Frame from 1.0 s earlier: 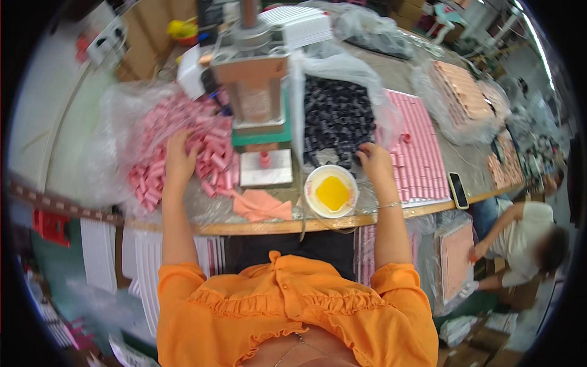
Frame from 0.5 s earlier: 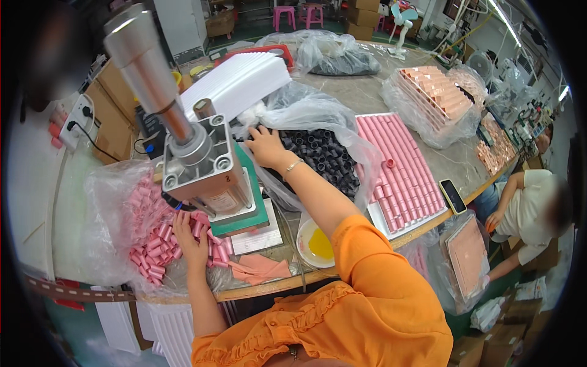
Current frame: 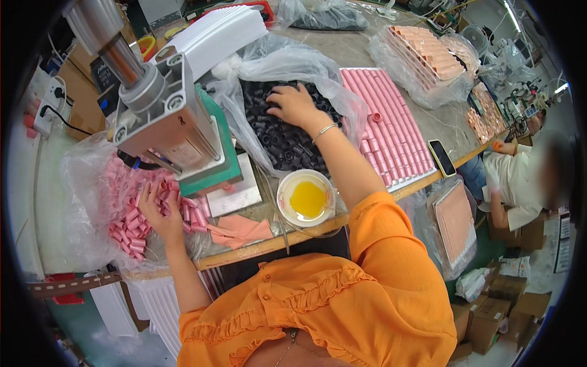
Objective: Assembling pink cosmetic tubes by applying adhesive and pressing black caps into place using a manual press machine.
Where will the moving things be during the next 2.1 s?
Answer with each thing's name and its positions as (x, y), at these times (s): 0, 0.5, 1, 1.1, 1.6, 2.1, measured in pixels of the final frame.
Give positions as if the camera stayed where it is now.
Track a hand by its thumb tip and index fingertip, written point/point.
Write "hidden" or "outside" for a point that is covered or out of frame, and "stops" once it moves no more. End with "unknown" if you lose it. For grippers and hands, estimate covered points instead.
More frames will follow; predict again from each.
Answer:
small black cap: hidden hidden (350, 155) (351, 168) (324, 207) (312, 205)
pink cosmetic tube: hidden hidden hidden (176, 216) (173, 226) (271, 230)
clear plastic bag of black caps: (286, 110) (293, 121) stops
left hand: (172, 198)/(159, 188) (264, 180)/(268, 177) (221, 211)/(218, 203) (183, 216)/(177, 210) (181, 233)/(170, 225) (271, 235)/(268, 226)
right hand: (270, 112)/(268, 100) (330, 147)/(332, 143) (345, 161)/(347, 158) (354, 172)/(355, 169) (332, 208)/(332, 204) (320, 211)/(321, 207)

